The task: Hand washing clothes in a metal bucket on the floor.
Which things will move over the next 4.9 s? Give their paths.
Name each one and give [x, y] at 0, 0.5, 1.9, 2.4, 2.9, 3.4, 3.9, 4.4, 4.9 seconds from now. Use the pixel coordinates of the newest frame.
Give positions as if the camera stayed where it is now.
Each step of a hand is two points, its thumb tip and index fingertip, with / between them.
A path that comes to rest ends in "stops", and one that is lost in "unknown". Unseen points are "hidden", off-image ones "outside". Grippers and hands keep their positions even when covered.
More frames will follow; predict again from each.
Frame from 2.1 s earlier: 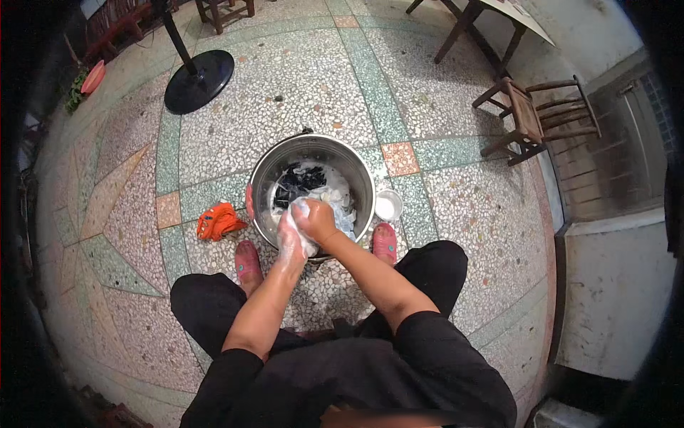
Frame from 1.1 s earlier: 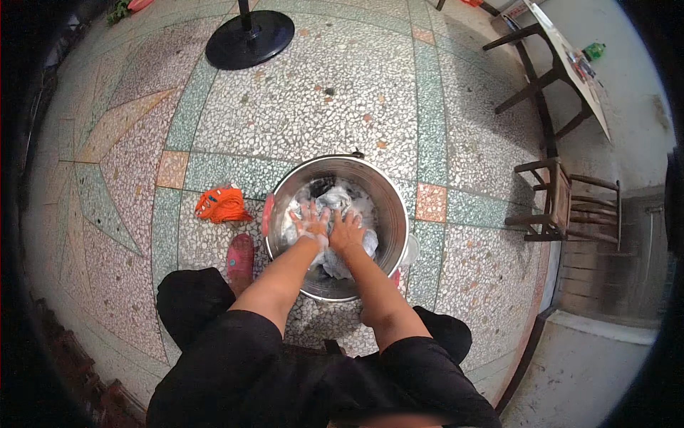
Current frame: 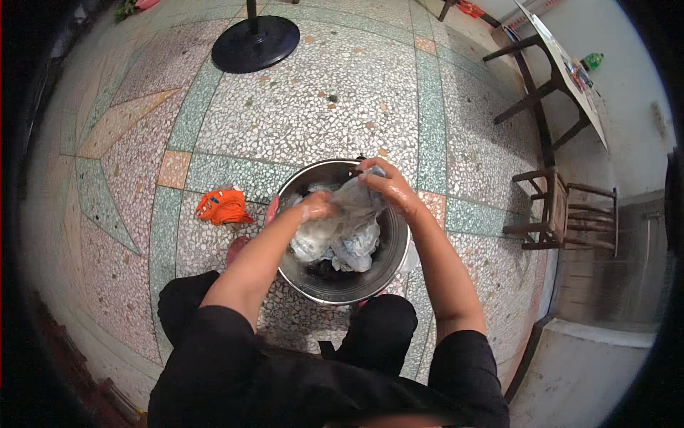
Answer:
light blue and white patterned garment: [344, 219] [329, 244] [339, 235] [341, 234] [345, 231] [352, 233] [346, 237] [355, 225] [330, 222]
left hand: [330, 208]/[331, 200] [309, 234]/[304, 231] [292, 205]/[306, 208] [318, 203]/[331, 205] [305, 196]/[312, 198] [308, 200]/[319, 203] [320, 200]/[329, 203] [340, 205]/[340, 196] [303, 179]/[312, 172]
right hand: [360, 178]/[357, 173] [324, 227]/[323, 222] [294, 226]/[297, 226] [326, 200]/[326, 203] [299, 226]/[303, 222] [298, 225]/[306, 225] [326, 198]/[327, 202] [366, 194]/[360, 186] [347, 235]/[354, 217]

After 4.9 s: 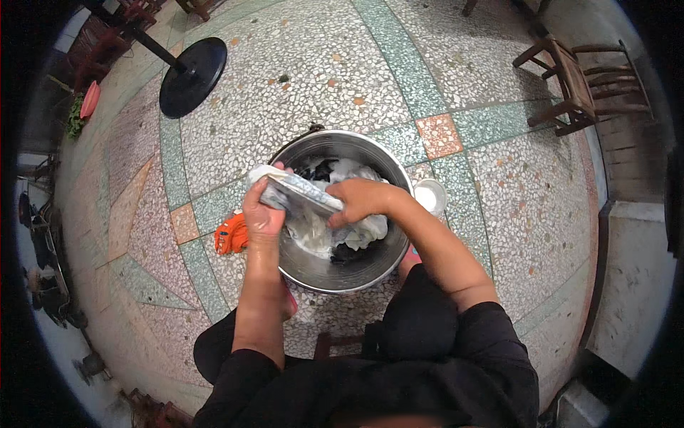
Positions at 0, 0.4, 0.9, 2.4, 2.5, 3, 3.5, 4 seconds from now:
light blue and white patterned garment: [312, 209] [341, 205] [344, 208] [320, 201] [329, 199] [342, 207] [339, 206] [333, 191]
left hand: [264, 181]/[272, 168] [277, 213]/[292, 193] [297, 206]/[316, 194] [260, 183]/[264, 173] [288, 182]/[299, 171] [284, 200]/[303, 191] [280, 208]/[292, 202] [272, 186]/[289, 176]
right hand: [333, 215]/[336, 189] [284, 242]/[282, 230] [302, 203]/[307, 200] [343, 178]/[335, 166] [321, 168]/[321, 147] [280, 227]/[288, 226] [277, 233]/[284, 228] [332, 151]/[329, 143]

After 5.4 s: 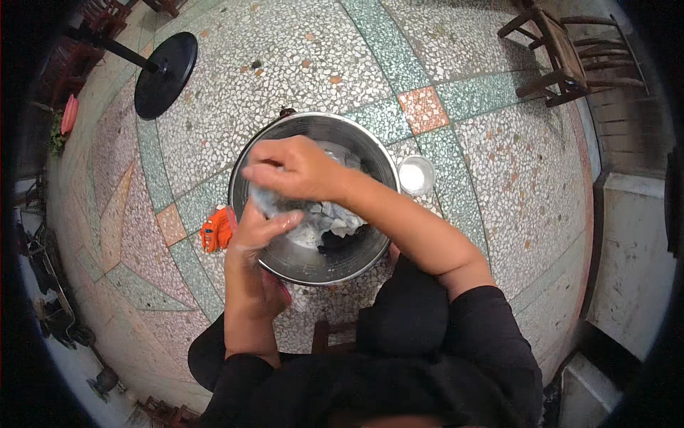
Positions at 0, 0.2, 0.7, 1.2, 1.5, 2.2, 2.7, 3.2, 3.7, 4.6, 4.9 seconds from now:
light blue and white patterned garment: [312, 210] [288, 194] [329, 176] [330, 194] [322, 202] [336, 196] [327, 205] [286, 178] [307, 197] [327, 183] [333, 192]
left hand: [297, 205]/[280, 166] [235, 178]/[239, 166] [264, 182]/[279, 171] [262, 192]/[282, 178] [278, 180]/[291, 173] [329, 209]/[323, 200] [319, 179]/[306, 160] [228, 160]/[239, 140] [267, 188]/[282, 177] [284, 177]/[294, 167] [282, 201]/[290, 197]
right hand: [260, 167]/[268, 165] [273, 161]/[264, 153] [310, 150]/[300, 131] [268, 219]/[274, 212] [293, 168]/[300, 167] [329, 183]/[328, 175] [318, 173]/[317, 168] [320, 188]/[314, 175] [274, 232]/[265, 212] [315, 152]/[314, 151] [285, 202]/[290, 200]

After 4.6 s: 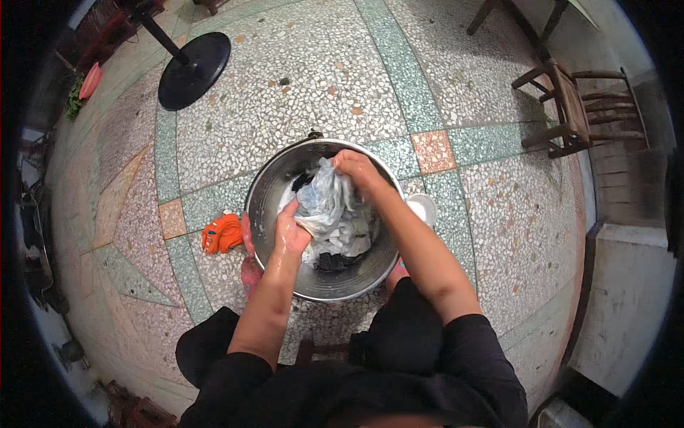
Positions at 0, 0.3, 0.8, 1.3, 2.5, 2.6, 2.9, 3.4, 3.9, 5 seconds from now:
light blue and white patterned garment: [331, 209] [336, 218] [326, 226] [325, 201] [329, 221] [328, 225] [337, 216] [327, 224] [318, 239] [339, 211]
left hand: [291, 198]/[301, 190] [286, 220]/[295, 217] [296, 196]/[302, 200] [308, 216]/[310, 202] [286, 207]/[303, 198] [285, 209]/[303, 199] [285, 210]/[302, 201] [294, 196]/[302, 199] [273, 197]/[276, 213] [262, 189]/[274, 183]
right hand: [326, 178]/[325, 177] [291, 221]/[295, 220] [314, 198]/[318, 192] [323, 167]/[325, 155] [289, 216]/[293, 211] [292, 210]/[297, 207] [293, 208]/[298, 207] [310, 188]/[311, 189] [298, 237]/[300, 234] [355, 150]/[357, 150]

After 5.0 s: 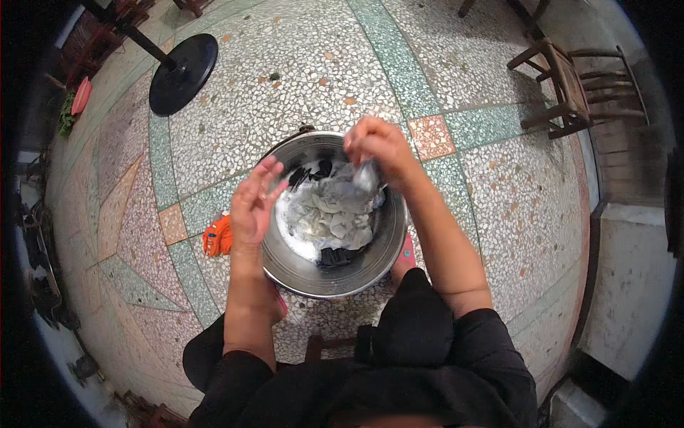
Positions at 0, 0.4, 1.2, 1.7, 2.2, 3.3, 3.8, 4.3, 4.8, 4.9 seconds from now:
light blue and white patterned garment: [340, 205] [351, 198] [332, 210] [346, 200] [335, 208] [324, 195] [293, 202] [325, 207] [327, 216] [332, 215]
left hand: [261, 186]/[273, 179] [337, 215]/[331, 197] [271, 206]/[286, 193] [269, 217]/[282, 206] [277, 203]/[286, 188] [316, 204]/[305, 172] [241, 192]/[238, 175] [270, 208]/[289, 195] [290, 203]/[305, 195] [298, 191]/[304, 185]
right hand: [354, 140]/[356, 141] [359, 137]/[365, 139] [275, 249]/[268, 237] [273, 224]/[280, 220] [279, 218]/[281, 208] [312, 187]/[306, 164] [335, 209]/[337, 177] [273, 230]/[274, 220] [300, 196]/[305, 196] [320, 166]/[328, 167]

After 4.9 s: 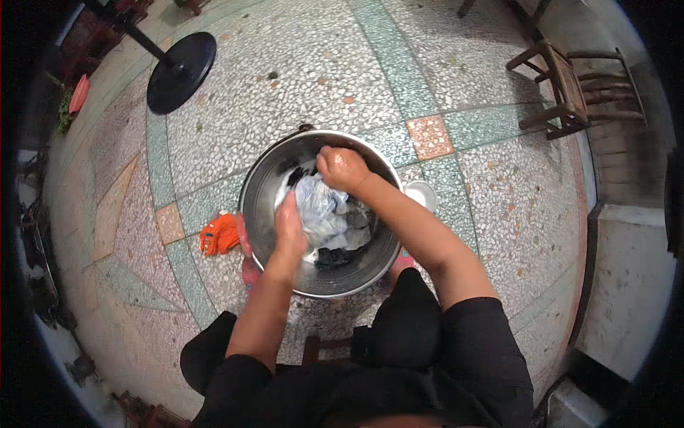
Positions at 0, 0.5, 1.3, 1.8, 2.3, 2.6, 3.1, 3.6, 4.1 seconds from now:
light blue and white patterned garment: [326, 214] [319, 222] [310, 229] [282, 241] [291, 238] [281, 236] [273, 240] [259, 259] [276, 237]
left hand: [292, 191]/[298, 185] [320, 227]/[315, 220] [314, 200]/[312, 181] [261, 213]/[269, 206] [262, 200]/[260, 187] [259, 194]/[254, 181] [232, 189]/[242, 179] [214, 212]/[236, 193] [187, 195]/[203, 185]
right hand: [313, 165]/[321, 166] [328, 225]/[326, 210] [299, 200]/[288, 184] [337, 251]/[329, 222] unknown

